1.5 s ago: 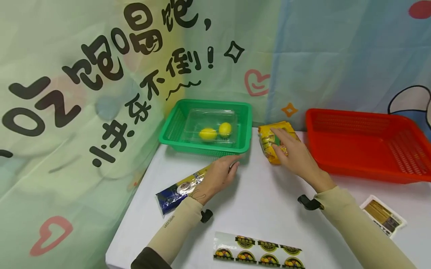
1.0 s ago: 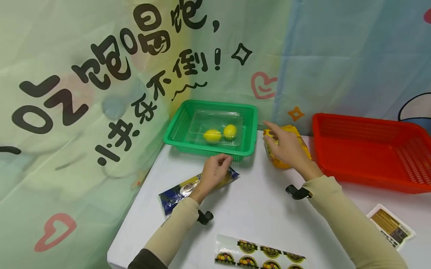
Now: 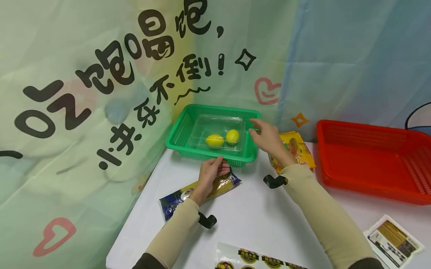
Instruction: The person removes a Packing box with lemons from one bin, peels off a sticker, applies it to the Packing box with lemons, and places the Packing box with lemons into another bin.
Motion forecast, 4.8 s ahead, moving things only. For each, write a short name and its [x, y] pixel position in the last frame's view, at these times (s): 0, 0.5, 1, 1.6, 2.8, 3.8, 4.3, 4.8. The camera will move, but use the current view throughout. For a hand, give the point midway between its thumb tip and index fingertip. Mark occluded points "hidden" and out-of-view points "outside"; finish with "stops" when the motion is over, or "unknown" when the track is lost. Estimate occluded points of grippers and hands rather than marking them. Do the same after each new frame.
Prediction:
right hand: [254, 124] [249, 122] [249, 120] [247, 117] stops

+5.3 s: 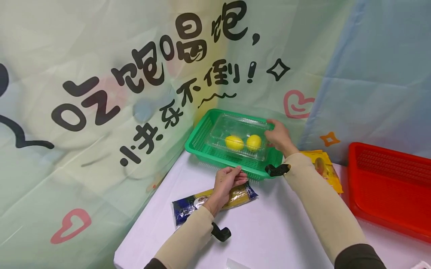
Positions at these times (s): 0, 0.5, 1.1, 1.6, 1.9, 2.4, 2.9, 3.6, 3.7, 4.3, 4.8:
clear plastic box with lemons: [239, 135] [245, 134] [247, 133] [252, 133] [254, 134] [260, 137] [268, 141] [274, 146] [275, 146] [281, 153] [288, 159]
right hand: [271, 126] [276, 124] [282, 123] [288, 123] [291, 123] [297, 126] [307, 128] [314, 133] [315, 134] [322, 139] [329, 144]

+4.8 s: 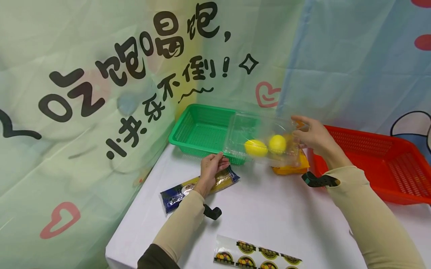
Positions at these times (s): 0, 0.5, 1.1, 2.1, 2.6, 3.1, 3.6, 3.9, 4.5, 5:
clear plastic box with lemons: [262, 139] [268, 144] [273, 152] [278, 172] [280, 181] [279, 190] [279, 195] [279, 196] [280, 199] [280, 202]
left hand: [229, 154] [228, 153] [229, 153] [229, 154] [229, 154] [229, 154] [232, 158] [234, 161] [234, 165] [236, 169]
right hand: [294, 125] [300, 130] [305, 137] [311, 155] [313, 165] [311, 173] [310, 178] [310, 180] [310, 183] [312, 185]

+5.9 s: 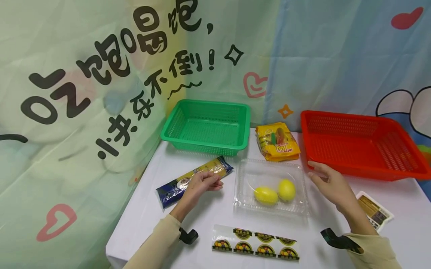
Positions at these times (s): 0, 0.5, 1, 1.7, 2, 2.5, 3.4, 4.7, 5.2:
sticker sheet: [255, 243] [255, 243] [255, 243] [255, 242] [256, 241] [259, 240] [252, 237] stops
round fruit sticker: [242, 234] [242, 234] [242, 234] [242, 234] [244, 231] [247, 231] [241, 228] [245, 224] [245, 224]
left hand: [225, 176] [220, 194] [218, 208] [221, 221] [223, 220] [226, 222] [229, 219] [236, 214] [237, 213]
right hand: [309, 167] [309, 167] [304, 169] [293, 175] [283, 184] [277, 189] [269, 197] [249, 215] [248, 216]

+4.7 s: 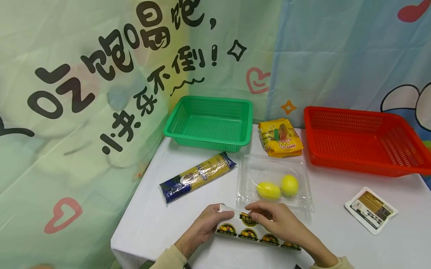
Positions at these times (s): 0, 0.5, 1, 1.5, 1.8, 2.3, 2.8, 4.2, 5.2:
round fruit sticker: [248, 220] [248, 219] [250, 216] [251, 216] [253, 216] [257, 215] [260, 212] hidden hidden
left hand: [239, 210] [240, 208] [241, 207] [242, 206] [242, 207] [242, 209] [241, 213] [226, 194] [259, 193]
right hand: [252, 210] [251, 211] [246, 216] [245, 216] [247, 216] [249, 215] [252, 210] [258, 204] [267, 185]

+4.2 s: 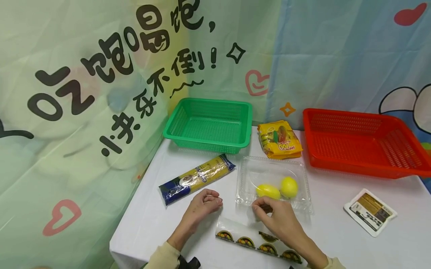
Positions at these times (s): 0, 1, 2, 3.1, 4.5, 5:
round fruit sticker: hidden hidden [254, 184] [257, 183] [275, 176] [274, 177]
left hand: [226, 196] [258, 195] [257, 185] [255, 185] [272, 175] [270, 176]
right hand: [257, 206] [266, 186] [259, 187] [272, 177] [286, 177] [286, 178]

